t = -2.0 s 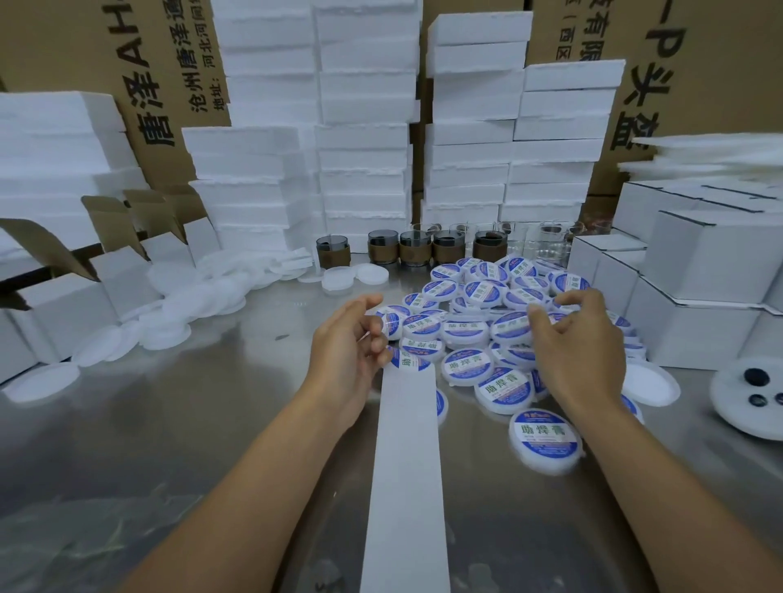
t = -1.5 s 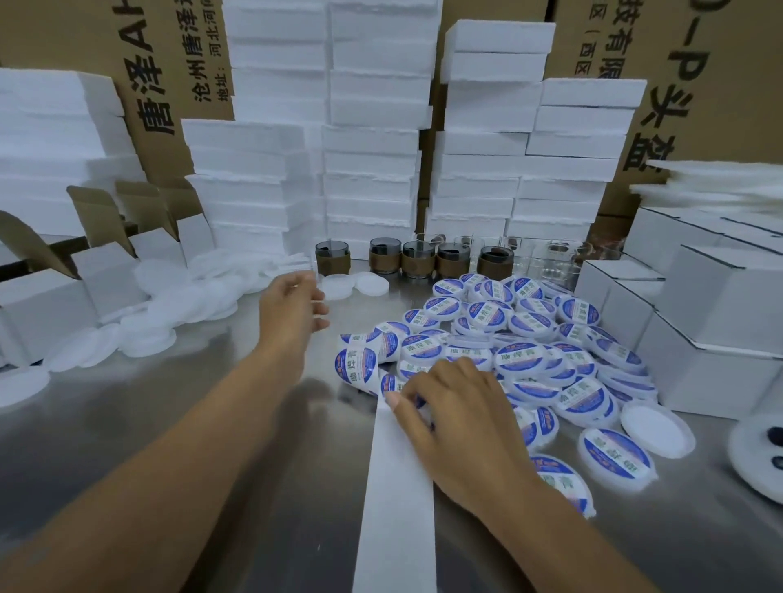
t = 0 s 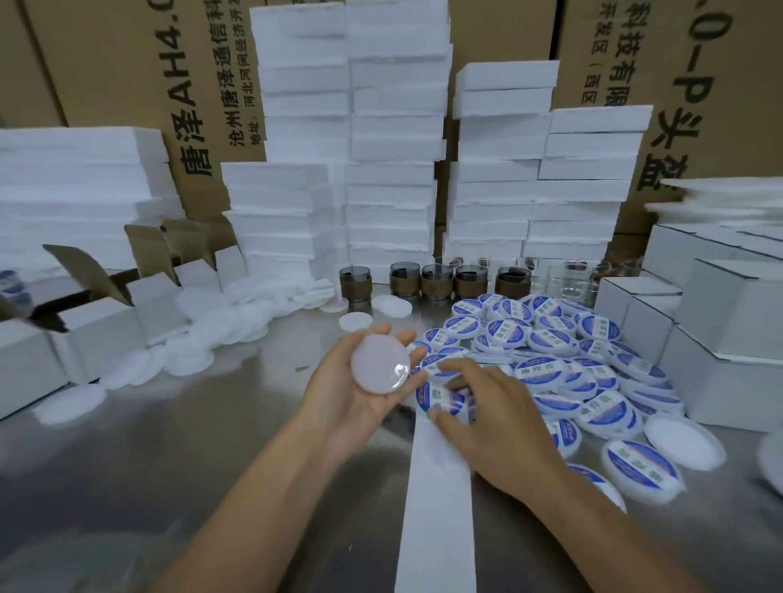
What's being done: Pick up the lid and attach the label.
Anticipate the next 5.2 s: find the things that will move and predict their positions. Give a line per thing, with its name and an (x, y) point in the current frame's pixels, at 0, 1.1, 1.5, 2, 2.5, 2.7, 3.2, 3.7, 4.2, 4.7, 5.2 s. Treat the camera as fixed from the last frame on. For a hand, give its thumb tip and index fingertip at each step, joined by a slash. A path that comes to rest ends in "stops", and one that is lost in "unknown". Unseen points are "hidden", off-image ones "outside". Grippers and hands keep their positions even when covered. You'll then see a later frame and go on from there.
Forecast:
white label backing strip: (439, 489) (434, 491) (436, 492) (440, 493) (433, 488) (432, 490) (429, 517) stops
round white plastic lid: (379, 363) (401, 389) (403, 392) (403, 392) (388, 380) (388, 381) (385, 364) (416, 392) (421, 392) (425, 395) (427, 397)
round blue and white label: (440, 397) (445, 380) (445, 391) (447, 396) (462, 362) (451, 311) (451, 330) (441, 353) (422, 393) (425, 393) (427, 397)
left hand: (371, 328)/(398, 325) (435, 370)/(441, 370) (442, 363)/(448, 373) (435, 364)/(444, 374) (421, 357)/(423, 368) (422, 355)/(422, 370) (388, 312)/(403, 334) (390, 333)/(453, 358) (394, 339)/(448, 366) (403, 339)/(453, 369) (448, 367)/(462, 371)
right hand: (425, 400)/(428, 353) (447, 369)/(443, 348) (445, 383)/(443, 368) (445, 382)/(446, 380) (480, 353)/(478, 366) (452, 366)/(446, 332) (439, 390)/(433, 338) (448, 349)/(457, 354) (424, 385)/(435, 387) (429, 384)/(440, 385) (431, 386)/(442, 386)

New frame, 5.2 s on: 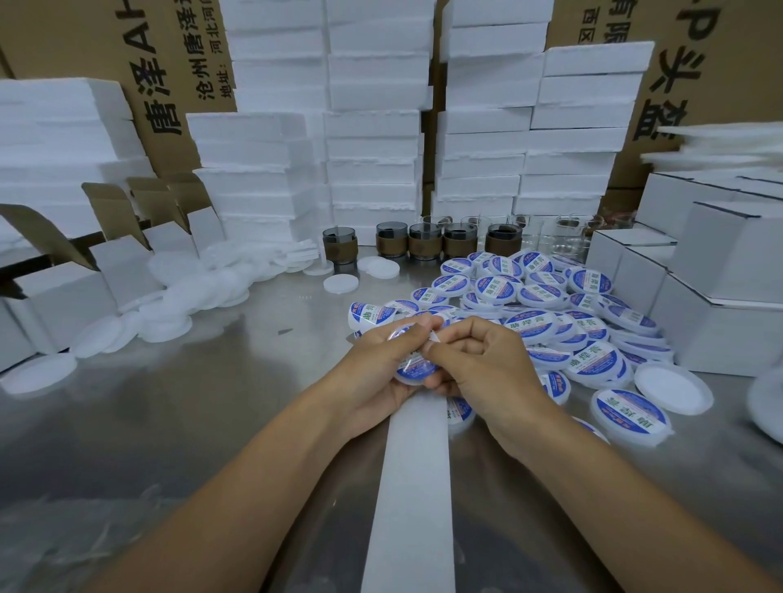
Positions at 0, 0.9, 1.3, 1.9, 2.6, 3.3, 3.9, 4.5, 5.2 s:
white label backing strip: (415, 471) (415, 471) (415, 471) (415, 471) (415, 471) (415, 471) (377, 456) (367, 422) (376, 415)
round white plastic lid: (414, 353) (420, 345) (419, 336) (437, 322) (432, 313) (539, 297) hidden hidden hidden
round blue and white label: (414, 353) (420, 345) (419, 336) (437, 322) (432, 313) (539, 295) hidden hidden hidden
left hand: (435, 321)/(449, 326) (436, 330)/(453, 308) (429, 306)/(455, 296) (429, 305)/(449, 313) (421, 306)/(442, 308) (352, 312)/(367, 310) (356, 311)/(365, 310) (206, 280)/(199, 274) (209, 300)/(202, 275)
right hand: (417, 341)/(428, 341) (425, 327)/(443, 335) (426, 311)/(432, 331) (433, 316)/(441, 311) (444, 309)/(449, 298) (512, 296)/(533, 288) (383, 379)/(371, 340) (385, 368)/(374, 337) (386, 367)/(378, 341)

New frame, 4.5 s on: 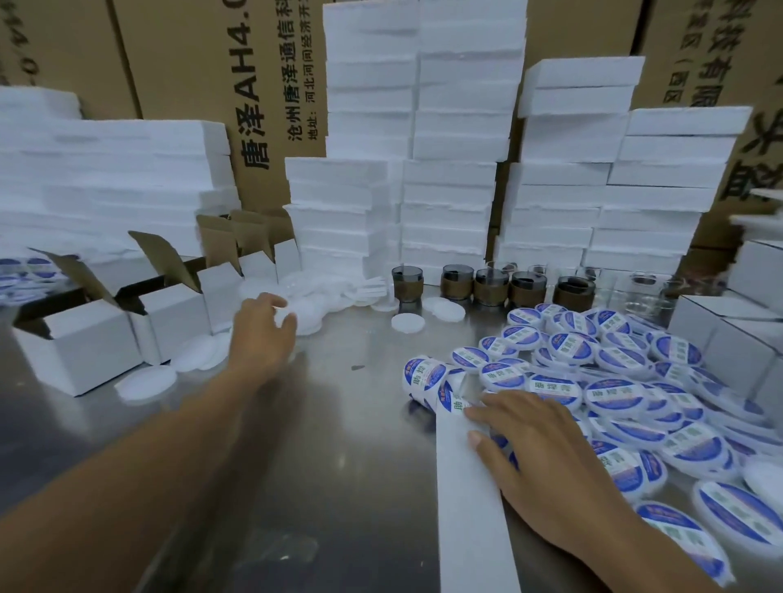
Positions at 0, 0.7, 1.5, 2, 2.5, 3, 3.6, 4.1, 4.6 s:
white label backing strip: (471, 489) (477, 482) (476, 510) (482, 521) (541, 498) (538, 505) (507, 516) (503, 521) (500, 522)
round white plastic lid: hidden (288, 322) (445, 351) (446, 357) (460, 382) (462, 398) (465, 395) (470, 396) (462, 393)
round blue and white label: hidden hidden (460, 410) (458, 413) (546, 353) (508, 366) (510, 394) (510, 396) (505, 403)
left hand: (291, 311)/(285, 304) (290, 329)/(287, 305) (458, 351)/(461, 337) (460, 350)/(461, 319) (476, 357)/(488, 347) (474, 347)/(501, 364) (505, 371)/(511, 373) (512, 375)/(516, 379) (499, 365)/(502, 376)
right hand: (468, 424)/(454, 389) (469, 423)/(456, 392) (461, 422)/(458, 400) (464, 427)/(460, 384) (556, 364)/(559, 346) (518, 380)/(519, 355) (516, 377)/(522, 361) (523, 390)/(521, 368) (520, 399)/(520, 390)

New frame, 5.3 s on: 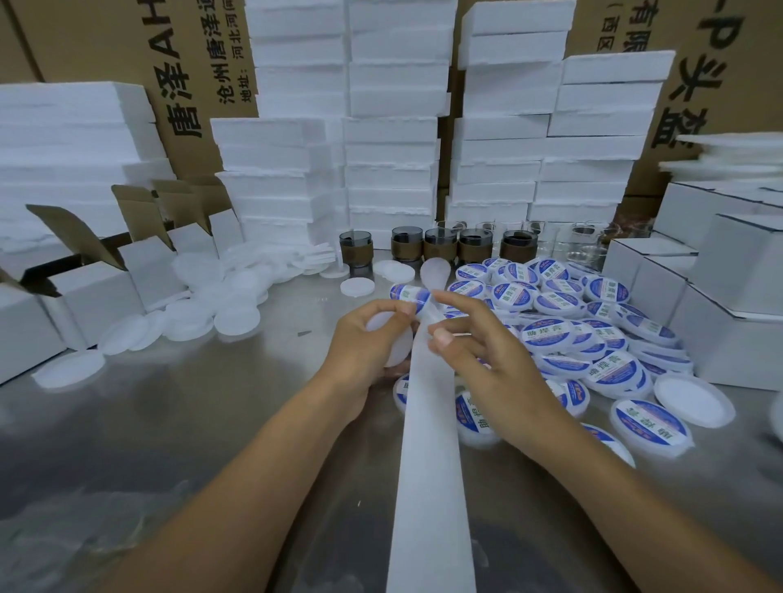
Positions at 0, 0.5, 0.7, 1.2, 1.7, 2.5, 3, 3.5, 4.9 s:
white label backing strip: (431, 452) (436, 475) stops
round white plastic lid: (390, 339) (429, 348) (426, 346) (428, 343) (431, 347) (436, 349) (438, 352) (444, 351) (447, 332)
round blue and white label: (434, 274) (474, 264) (458, 296) (430, 342) (431, 346) (436, 348) (438, 352) (444, 351) (447, 332)
left hand: (411, 302)/(416, 306) (419, 292)/(452, 318) (403, 288)/(454, 315) (391, 291)/(449, 319) (411, 297)/(451, 321) (435, 360)/(463, 326) (444, 357)/(468, 327) (461, 358)/(473, 325) (446, 320)/(462, 325)
right hand: (432, 326)/(426, 289) (482, 286)/(465, 276) (474, 287)/(460, 301) (432, 337)/(444, 339) (436, 334)/(447, 338) (441, 338)/(452, 343) (441, 340)/(454, 345) (462, 329)/(468, 340) (452, 313)/(462, 322)

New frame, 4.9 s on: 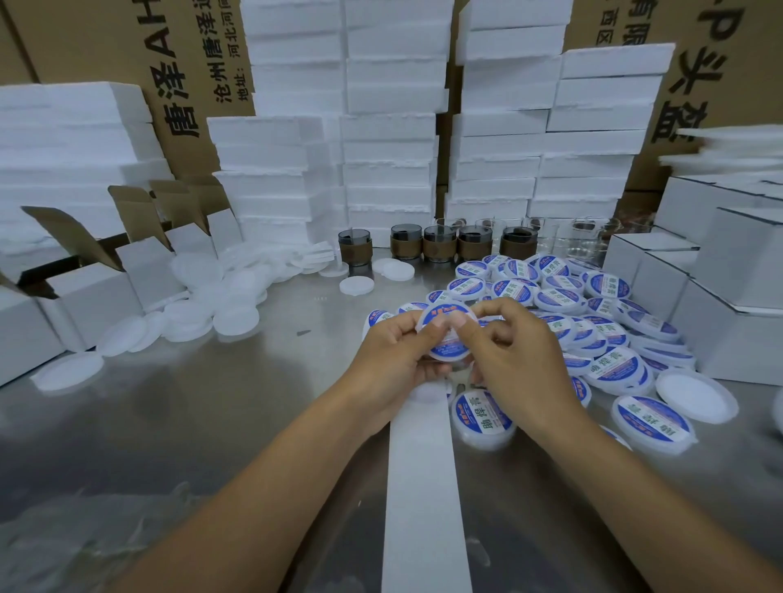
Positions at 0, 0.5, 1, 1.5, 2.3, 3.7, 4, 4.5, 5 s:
white label backing strip: (423, 471) (423, 471) (423, 471) (423, 471) (421, 452) (427, 440) (424, 462) (424, 462) (418, 468)
round white plastic lid: (447, 330) (453, 321) (453, 313) (571, 309) hidden hidden hidden hidden hidden
round white plastic lid: hidden hidden hidden hidden (228, 317) (377, 285) (413, 325) (417, 326) (388, 321)
round blue and white label: (447, 330) (453, 320) (453, 312) (571, 308) hidden hidden hidden hidden hidden
left hand: (446, 318)/(462, 322) (459, 335)/(461, 314) (432, 306)/(448, 310) (401, 297)/(419, 315) (365, 295)/(378, 306) (389, 286)/(393, 256) (419, 324)/(431, 292) (417, 290)/(461, 312) (384, 281)/(416, 293)
right hand: (451, 310)/(462, 319) (472, 305)/(468, 315) (460, 315)/(467, 291) (549, 301)/(564, 289) (429, 363)/(415, 339) (418, 376)/(419, 323) (427, 359)/(443, 299) (411, 340)/(439, 299) (400, 375)/(421, 329)

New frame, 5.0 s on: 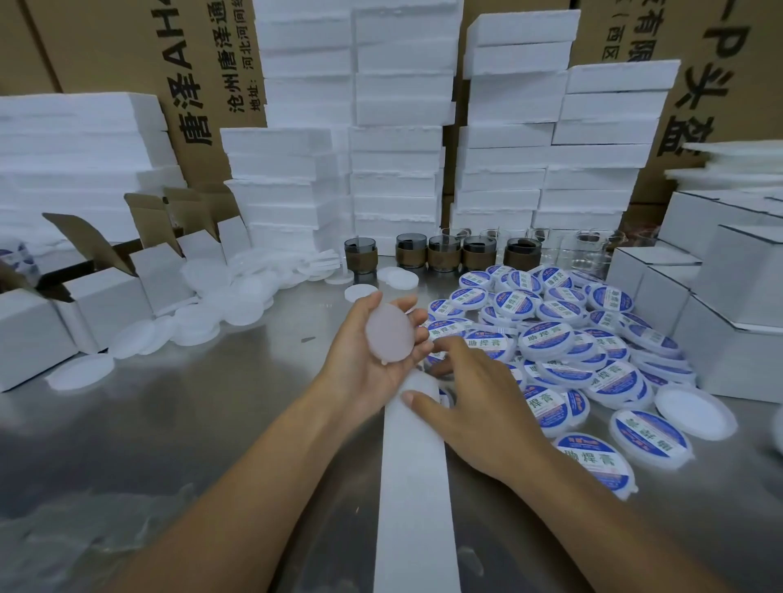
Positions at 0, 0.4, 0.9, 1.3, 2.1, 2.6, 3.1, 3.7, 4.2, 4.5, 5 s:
white label backing strip: (415, 477) (449, 459) (442, 456) (428, 459) (428, 467) (429, 468) (444, 469) (420, 460) (418, 461) (418, 471) (418, 471)
round white plastic lid: (389, 333) (371, 332) (398, 351) (381, 339) (398, 353) (391, 347) (406, 349) (395, 348) (389, 343) (370, 332) (385, 337)
round blue and white label: hidden hidden hidden (419, 332) (444, 373) (443, 369) (455, 358) (431, 365) (434, 292) (448, 301) (444, 295)
left hand: (387, 291)/(418, 304) (374, 294)/(395, 296) (406, 297)/(445, 326) (412, 318)/(416, 295) (432, 342)/(435, 328) (426, 330)/(428, 322) (440, 327)/(444, 349) (429, 326)/(427, 340) (426, 313)/(425, 334) (385, 279)/(396, 303) (377, 275)/(422, 308)
right hand: (401, 385)/(423, 339) (449, 350)/(451, 332) (433, 340)/(434, 323) (403, 375)/(410, 346) (447, 356)/(450, 337) (434, 360)/(440, 344) (437, 355)/(442, 330) (448, 351)/(445, 354) (421, 365)/(419, 309) (426, 366)/(429, 312) (456, 302)/(447, 298)

